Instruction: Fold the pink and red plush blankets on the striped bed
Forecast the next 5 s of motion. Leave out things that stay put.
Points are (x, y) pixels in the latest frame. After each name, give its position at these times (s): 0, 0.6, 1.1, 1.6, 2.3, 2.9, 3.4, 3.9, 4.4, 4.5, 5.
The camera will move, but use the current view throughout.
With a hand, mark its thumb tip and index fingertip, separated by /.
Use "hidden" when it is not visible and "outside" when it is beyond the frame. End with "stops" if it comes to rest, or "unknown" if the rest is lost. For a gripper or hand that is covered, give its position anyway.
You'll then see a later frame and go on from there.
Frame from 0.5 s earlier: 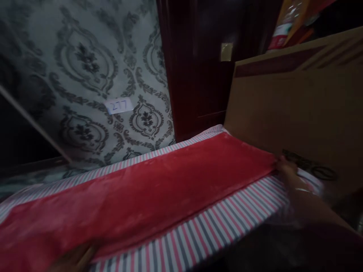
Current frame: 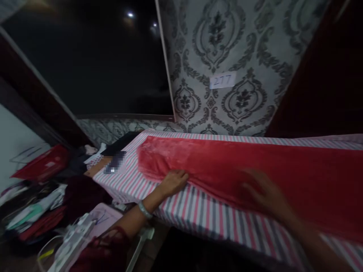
red plush blanket: (255, 172) (222, 170) (221, 168) (220, 169) (223, 176) (226, 175) (221, 173) (225, 173) (229, 173) (229, 171) (223, 172)
left hand: (185, 180)/(186, 180) (139, 167)/(140, 165) (144, 156)/(143, 152) (125, 170)/(118, 170) (124, 174)/(122, 171) (127, 169)/(122, 171) (125, 163)/(125, 167) (126, 167)/(123, 166) (123, 168)/(121, 167) (134, 161)/(133, 155) (143, 158)/(143, 155)
right hand: (250, 182)/(245, 170) (193, 178)/(189, 175) (194, 181)/(191, 177) (195, 187)/(187, 181) (193, 192)/(182, 186) (192, 192)/(182, 185) (192, 192)/(183, 185) (192, 192)/(183, 186) (201, 188)/(194, 183) (212, 178)/(208, 170) (214, 186)/(213, 172)

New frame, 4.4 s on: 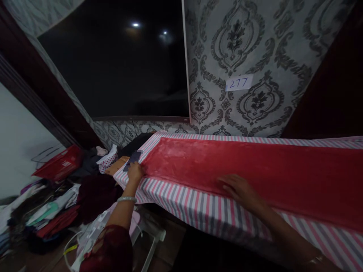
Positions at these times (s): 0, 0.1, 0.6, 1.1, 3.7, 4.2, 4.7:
red plush blanket: (252, 170) (252, 168) (244, 170) (242, 169) (234, 155) (221, 160) (233, 158)
left hand: (142, 166)/(139, 164) (153, 159)/(151, 154) (161, 156)/(160, 154) (161, 140)/(157, 144) unknown
right hand: (224, 185)/(216, 180) (235, 175)/(229, 167) (234, 184)/(232, 171) (237, 186)/(233, 171) (305, 162)/(305, 157) (350, 201)/(351, 190) outside

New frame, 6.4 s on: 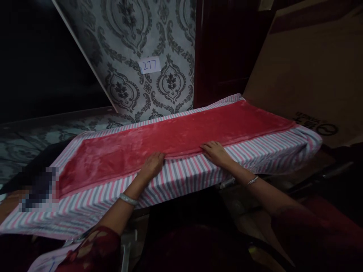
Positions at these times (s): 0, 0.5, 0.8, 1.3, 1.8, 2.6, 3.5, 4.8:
red plush blanket: (177, 137) (180, 139) (182, 139) (172, 145) (173, 145) (177, 142) (172, 142) (163, 147)
left hand: (162, 160)/(165, 157) (158, 168)/(159, 161) (146, 175)/(142, 162) (111, 184)/(108, 177) (60, 195)/(61, 201) (65, 194)/(59, 199) (60, 196)/(61, 201) (63, 193)/(60, 198)
right hand: (205, 152)/(200, 148) (200, 152)/(197, 149) (182, 164)/(177, 155) (185, 168)/(180, 158) unknown

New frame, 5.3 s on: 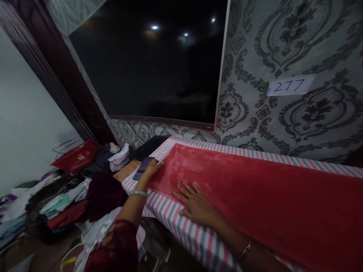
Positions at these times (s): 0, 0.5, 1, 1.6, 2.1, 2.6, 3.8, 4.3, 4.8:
red plush blanket: (272, 204) (264, 197) (268, 202) (277, 204) (300, 211) (352, 227) outside outside outside
right hand: (179, 214)/(173, 193) (179, 212)/(173, 192) (178, 212)/(173, 190) (179, 212)/(173, 191) (215, 166)/(208, 163) (231, 173)/(228, 168) unknown

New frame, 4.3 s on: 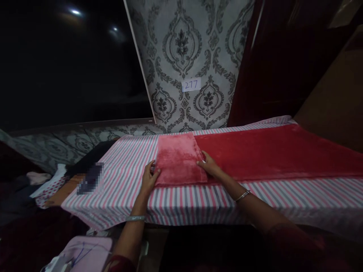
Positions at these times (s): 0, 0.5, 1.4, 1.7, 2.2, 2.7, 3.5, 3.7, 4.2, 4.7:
red plush blanket: (241, 156) (244, 155) (231, 158) (224, 158) (215, 153) (228, 157) (236, 158) (236, 157) (244, 155) (248, 156)
left hand: (160, 169)/(156, 161) (159, 169)/(156, 162) (178, 155)/(173, 147) (178, 157)/(174, 149) (179, 158)/(173, 150) (178, 157)/(172, 150) (176, 145)/(172, 140) (174, 148)/(173, 144) (177, 160)/(176, 153) (185, 175)/(183, 164)
right hand: (197, 163)/(199, 150) (194, 145)/(198, 139) (180, 145)/(180, 137) (179, 145)/(179, 139) (167, 147)/(163, 144) (187, 140)/(187, 135) (182, 145)/(184, 138) (180, 150)/(181, 144) (194, 163)/(193, 154) (188, 177)/(186, 167)

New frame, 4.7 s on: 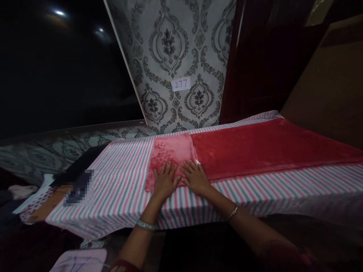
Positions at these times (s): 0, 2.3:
red plush blanket: (238, 153) (198, 166)
right hand: (181, 178)/(179, 167) (144, 200)/(142, 185)

